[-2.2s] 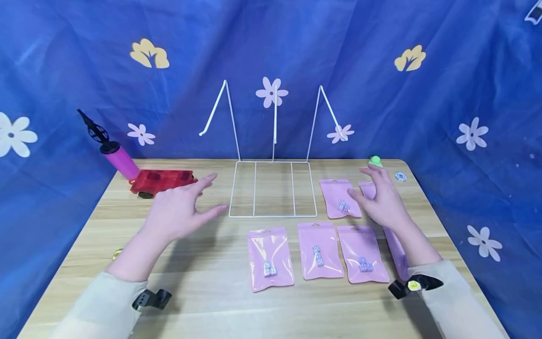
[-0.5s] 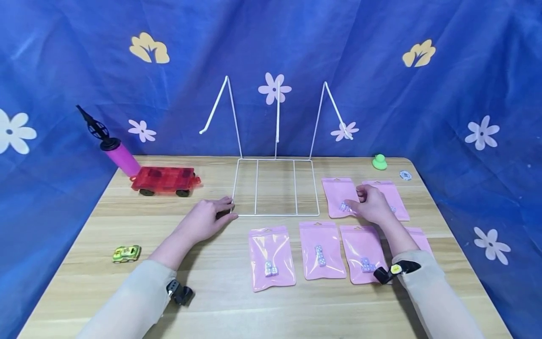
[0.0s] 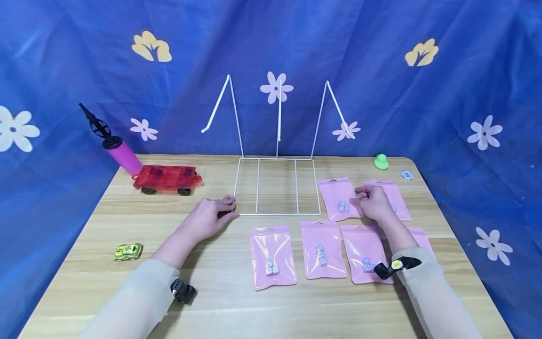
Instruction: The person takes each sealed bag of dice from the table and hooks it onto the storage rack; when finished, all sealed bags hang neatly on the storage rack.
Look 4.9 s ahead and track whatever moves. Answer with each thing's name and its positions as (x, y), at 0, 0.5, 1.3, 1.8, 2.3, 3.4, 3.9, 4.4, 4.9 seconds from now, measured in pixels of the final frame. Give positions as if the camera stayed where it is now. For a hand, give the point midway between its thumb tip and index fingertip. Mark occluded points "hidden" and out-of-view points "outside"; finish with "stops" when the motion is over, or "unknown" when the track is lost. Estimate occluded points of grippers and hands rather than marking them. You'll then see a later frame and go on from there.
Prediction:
pink bag of dice: (340, 200) (341, 195) (351, 192) (351, 189) (350, 181) (345, 163) (341, 155) (336, 142) (333, 130)
right hand: (340, 196) (342, 196) (353, 199) (353, 197) (352, 190) (347, 171) (342, 164) (335, 149) (331, 137)

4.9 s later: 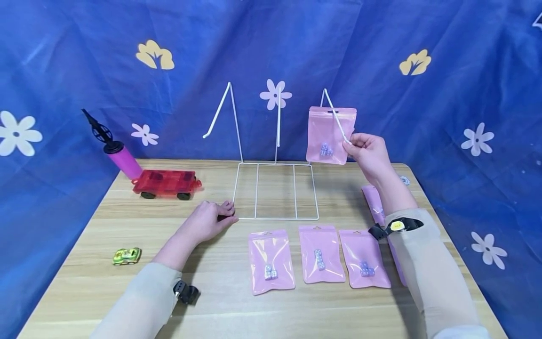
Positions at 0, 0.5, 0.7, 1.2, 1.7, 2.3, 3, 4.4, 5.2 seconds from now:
pink bag of dice: (375, 204) (375, 204) (375, 204) (375, 204) (375, 204) (387, 206) (385, 205) (384, 198) (334, 193)
right hand: (329, 142) (328, 139) (330, 138) (354, 153) (378, 177) (383, 198) (384, 203) (381, 200) (334, 195)

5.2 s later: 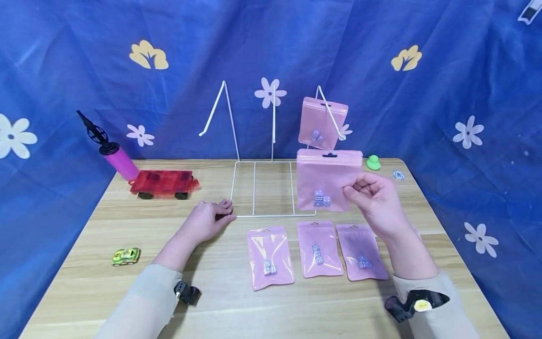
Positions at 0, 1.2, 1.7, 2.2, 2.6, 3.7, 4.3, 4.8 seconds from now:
pink bag of dice: (327, 181) (273, 168) (273, 154) (274, 137) (274, 131) (274, 126) stops
right hand: (329, 189) (276, 174) (274, 161) (273, 143) (274, 136) (289, 148) (328, 183) (370, 207)

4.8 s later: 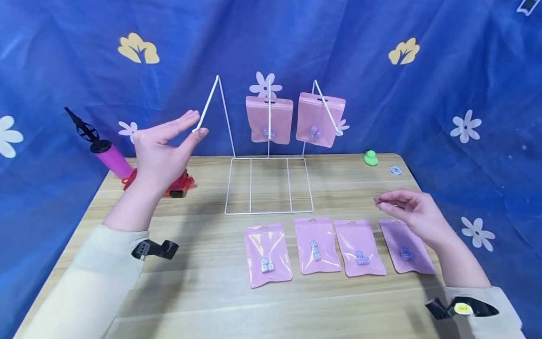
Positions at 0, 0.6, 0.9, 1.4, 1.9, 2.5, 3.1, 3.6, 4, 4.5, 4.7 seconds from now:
pink bag of dice: (406, 247) (406, 247) (406, 247) (405, 244) (410, 242) (414, 213) (393, 193) (354, 180) (319, 172) (270, 168) (252, 167)
left hand: (186, 122) (190, 124) (190, 125) (189, 126) (190, 126) (189, 126) (189, 125) (190, 125) (189, 124) (178, 127) (167, 134)
right hand: (367, 203) (407, 219) (413, 227) (406, 240) (409, 237) (413, 209) (383, 184) (356, 172) (326, 164) (282, 160) (263, 159)

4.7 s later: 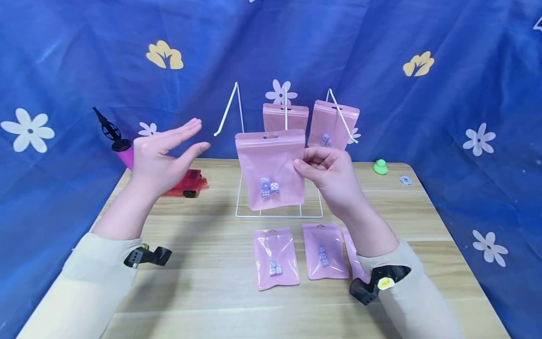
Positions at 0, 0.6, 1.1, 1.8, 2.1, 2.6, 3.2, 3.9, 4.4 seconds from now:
pink bag of dice: (273, 169) (231, 167) (222, 163) (226, 146) (226, 143) (226, 136) (230, 131) (231, 130) (233, 128)
left hand: (189, 135) (164, 151) (169, 174) (216, 203) (225, 210) stops
right hand: (279, 163) (239, 160) (227, 156) (230, 141) (229, 136) (230, 130) (232, 124) (234, 126) (245, 137)

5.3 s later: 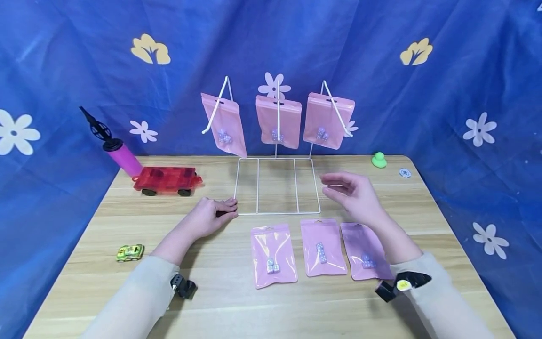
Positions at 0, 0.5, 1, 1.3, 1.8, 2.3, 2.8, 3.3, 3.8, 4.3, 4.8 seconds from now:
pink bag of dice: (365, 252) (365, 252) (365, 252) (368, 249) (367, 254) (376, 251) (381, 233) (381, 206) (365, 179) (347, 165) (339, 152)
right hand: (309, 186) (350, 211) (366, 236) (364, 243) (362, 244) (372, 237) (377, 227) (377, 197) (363, 169) (346, 158) (337, 147)

